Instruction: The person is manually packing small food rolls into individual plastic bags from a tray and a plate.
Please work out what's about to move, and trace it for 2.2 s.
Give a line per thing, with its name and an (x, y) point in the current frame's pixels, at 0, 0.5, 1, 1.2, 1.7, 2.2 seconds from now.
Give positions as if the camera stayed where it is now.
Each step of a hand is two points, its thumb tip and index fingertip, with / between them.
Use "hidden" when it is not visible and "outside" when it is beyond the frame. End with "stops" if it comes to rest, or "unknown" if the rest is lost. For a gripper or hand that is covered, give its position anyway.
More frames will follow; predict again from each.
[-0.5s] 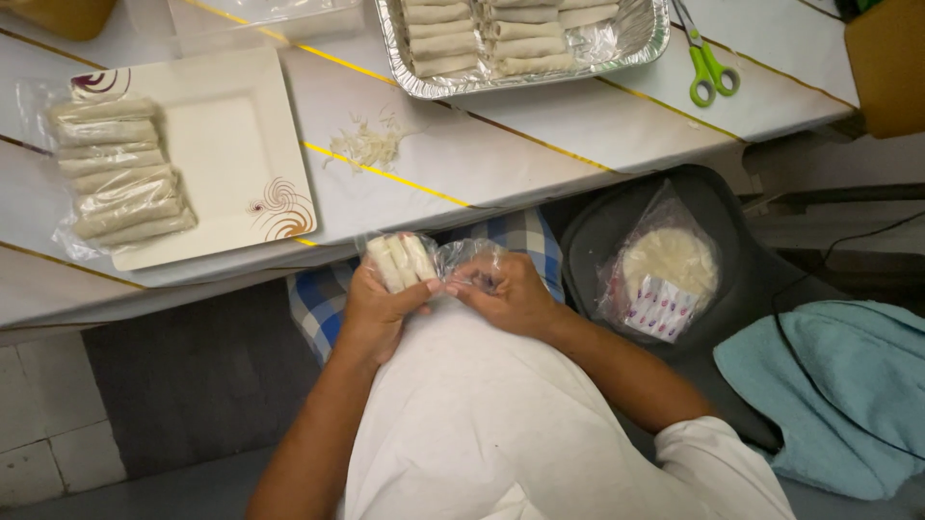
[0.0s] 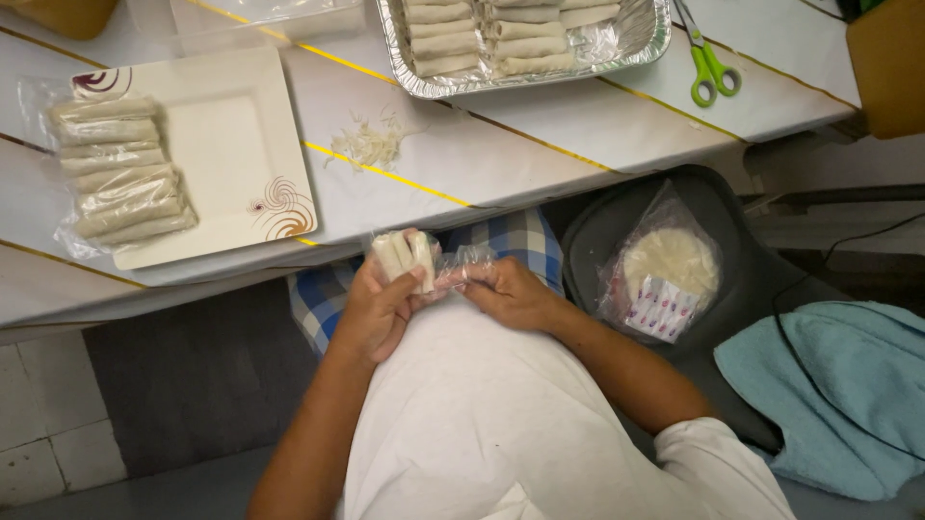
clear plastic bag of spring rolls: (422, 263) (426, 267) (421, 267) (422, 268) (418, 265) (414, 246)
left hand: (426, 268)/(413, 235) (393, 252)/(420, 245) (406, 272)/(423, 253) (434, 300)/(426, 274) (426, 286)/(417, 269) (412, 262)/(403, 245)
right hand: (466, 289)/(445, 286) (474, 286)/(453, 285) (475, 287)/(450, 281) (475, 290)/(446, 280) (479, 295)/(450, 255) (484, 268)/(465, 220)

